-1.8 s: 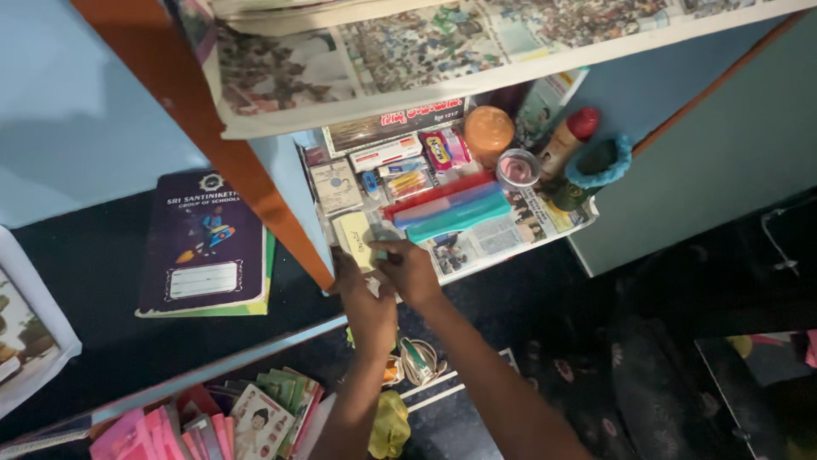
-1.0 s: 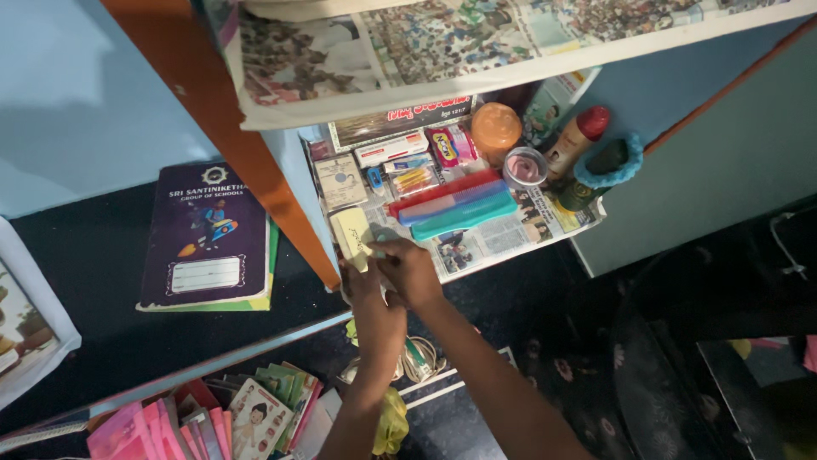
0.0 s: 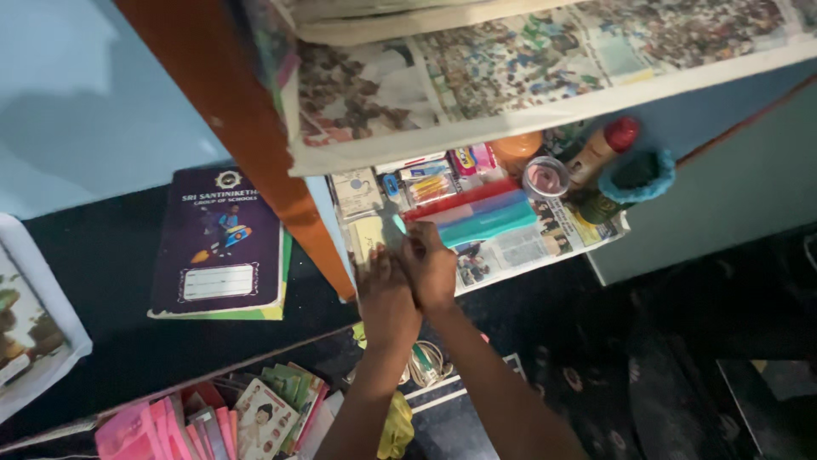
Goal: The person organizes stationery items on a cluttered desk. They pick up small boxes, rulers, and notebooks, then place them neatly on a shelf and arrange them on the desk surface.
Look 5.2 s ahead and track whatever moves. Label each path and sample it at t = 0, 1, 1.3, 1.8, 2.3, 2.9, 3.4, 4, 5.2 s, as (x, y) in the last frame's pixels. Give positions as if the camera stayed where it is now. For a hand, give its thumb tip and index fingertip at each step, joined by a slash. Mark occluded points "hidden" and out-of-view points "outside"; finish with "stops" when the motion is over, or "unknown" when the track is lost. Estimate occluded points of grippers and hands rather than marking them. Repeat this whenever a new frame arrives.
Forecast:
small pale yellow box: (368, 238) (372, 254) (372, 254) (372, 254) (372, 254) (372, 254) (372, 254) (372, 254) hidden
purple rocket notebook stacked with green notebook: (221, 240) (221, 240) (221, 240) (221, 240) (221, 240) (221, 240) (209, 266) (233, 302) outside
left hand: (412, 290)/(389, 251) (410, 294)/(390, 248) (410, 272)/(395, 242) (416, 345)/(398, 302) (323, 398)/(286, 360) (233, 334)/(185, 298) (220, 302)/(192, 289) (237, 321)/(240, 329) outside
right hand: (403, 239)/(413, 224) (404, 248)/(411, 232) (420, 282)/(417, 263) (430, 339)/(418, 317) (327, 382)/(310, 366) (282, 286)/(291, 254) (284, 296)/(301, 260) (308, 309)/(325, 281) outside

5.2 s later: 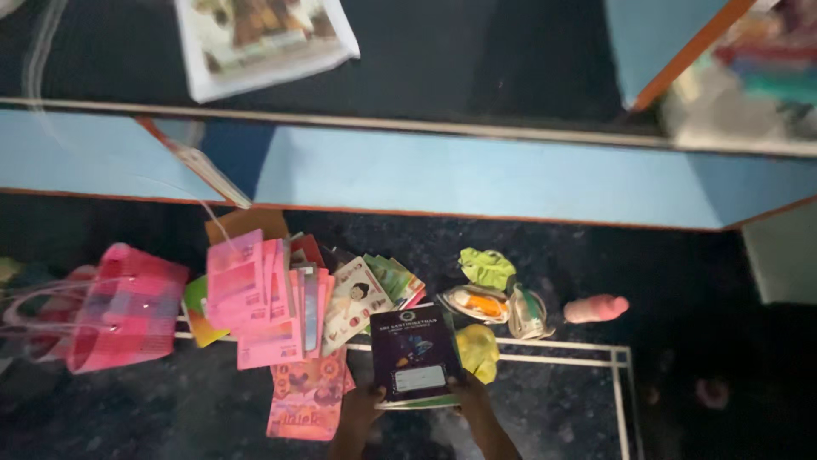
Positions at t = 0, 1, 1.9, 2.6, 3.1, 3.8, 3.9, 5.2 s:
purple rocket notebook stacked with green notebook: (415, 355) (444, 289) (449, 316) stops
left hand: (394, 393)/(387, 384) (404, 299)/(397, 295) (523, 307)/(528, 299) (498, 283)/(497, 274) (436, 287)/(432, 281) (426, 297)/(426, 289) (412, 307)/(411, 295) (350, 278)/(341, 251)
right hand: (446, 374)/(445, 371) (451, 304)/(452, 300) (553, 286)/(553, 276) (530, 296)/(524, 286) (458, 279)/(454, 270) (435, 294)/(432, 288) (428, 297)/(426, 291) (398, 311)/(390, 302)

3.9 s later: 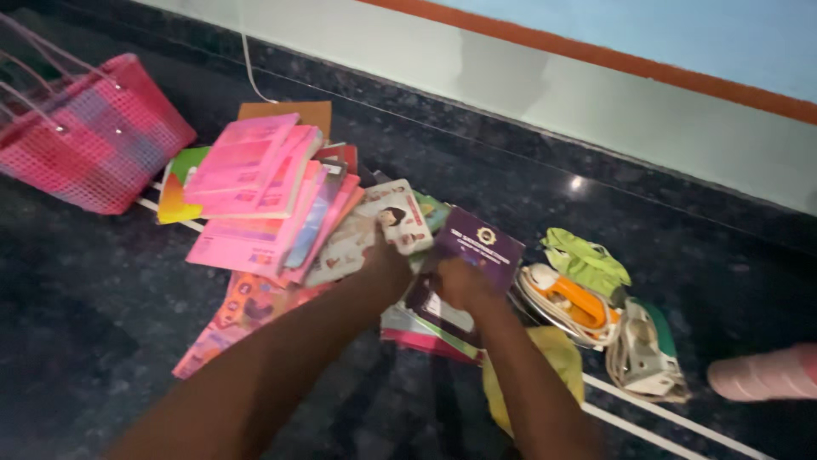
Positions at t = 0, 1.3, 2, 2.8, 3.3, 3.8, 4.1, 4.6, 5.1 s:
thin pink book: (243, 157) (243, 157) (243, 157) (243, 157) (243, 157) (243, 157) (243, 157) (238, 164) (243, 135)
left hand: (399, 293)/(403, 276) (323, 240)/(323, 197) (321, 251)/(335, 228) (325, 229)/(322, 213) (330, 206)/(342, 191) (303, 197)/(277, 173) (308, 201)/(292, 179) (288, 206)/(296, 184) (310, 152)/(321, 135)
right hand: (430, 286)/(428, 281) (375, 298)/(367, 282) (368, 270)/(365, 223) (325, 238)/(346, 209) (350, 221)/(364, 218) (312, 226)/(318, 204) (318, 235)/(325, 209) (325, 255)/(318, 225) (306, 244)/(313, 194)

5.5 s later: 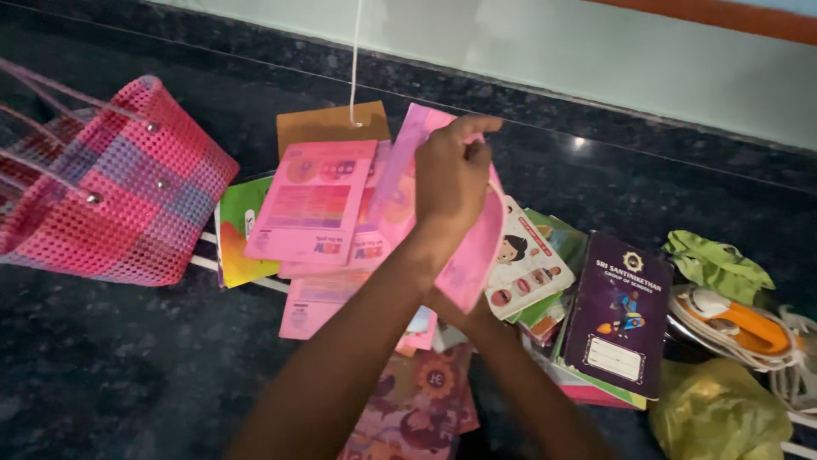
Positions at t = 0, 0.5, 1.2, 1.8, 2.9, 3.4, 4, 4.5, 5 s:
thin pink book: (440, 211) (529, 187) outside hidden outside outside outside outside outside
left hand: (484, 146)/(497, 125) (488, 171)/(490, 121) (475, 162)/(449, 84) outside outside outside outside (449, 12)/outside (405, 107)/(435, 64)
right hand: (416, 281)/(415, 256) (478, 233)/(482, 232) (512, 121)/(522, 70) (453, 38)/outside outside outside outside outside outside

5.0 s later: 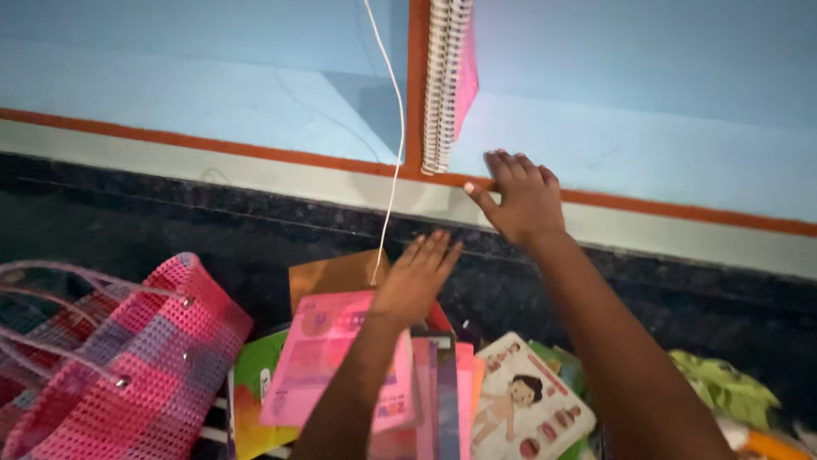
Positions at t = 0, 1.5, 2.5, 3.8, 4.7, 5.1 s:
stack of pink books: (342, 364) (452, 413) (570, 402) stops
green and yellow book: (259, 396) (259, 396) (346, 389) (334, 402) (434, 361) (510, 404)
stack of green and yellow books: hidden (319, 405) (341, 394) (328, 407) (429, 372) (506, 414)
left hand: (432, 277)/(456, 244) (455, 444)/(404, 393) (346, 394)/(311, 354) (333, 373)/(325, 354) (399, 315)/(402, 323) (482, 391)/(469, 335)
right hand: (466, 190)/(490, 150) (484, 396)/(506, 412) (381, 382)/(400, 329) (379, 385)/(397, 337) (520, 348)/(495, 342) (569, 397)/(586, 425)

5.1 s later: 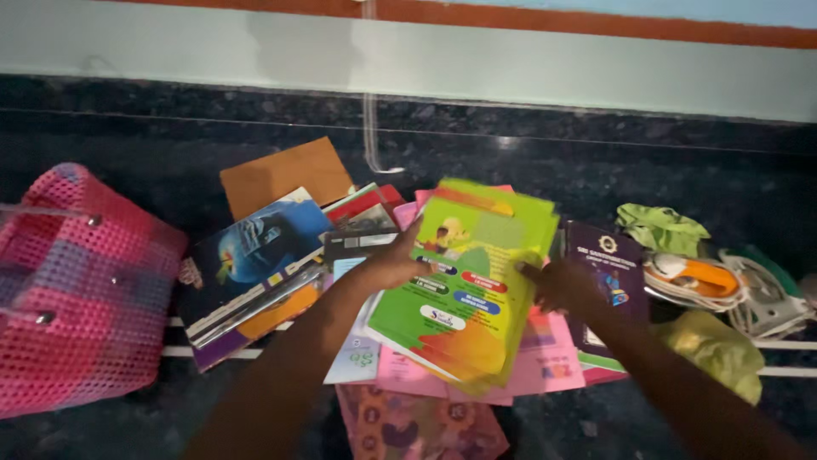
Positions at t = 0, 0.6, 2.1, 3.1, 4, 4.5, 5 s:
green and yellow book: (467, 281) (435, 273) (532, 173) outside outside outside outside
stack of green and yellow books: (463, 291) (410, 284) stops
left hand: (436, 271)/(422, 215) (480, 294)/(443, 238) (498, 224)/(489, 219) (481, 127)/(508, 17) (420, 62)/outside (400, 74)/outside (393, 70)/outside
right hand: (521, 269)/(534, 292) (487, 251)/(490, 251) (500, 218)/(466, 226) (531, 93)/(537, 65) outside outside outside

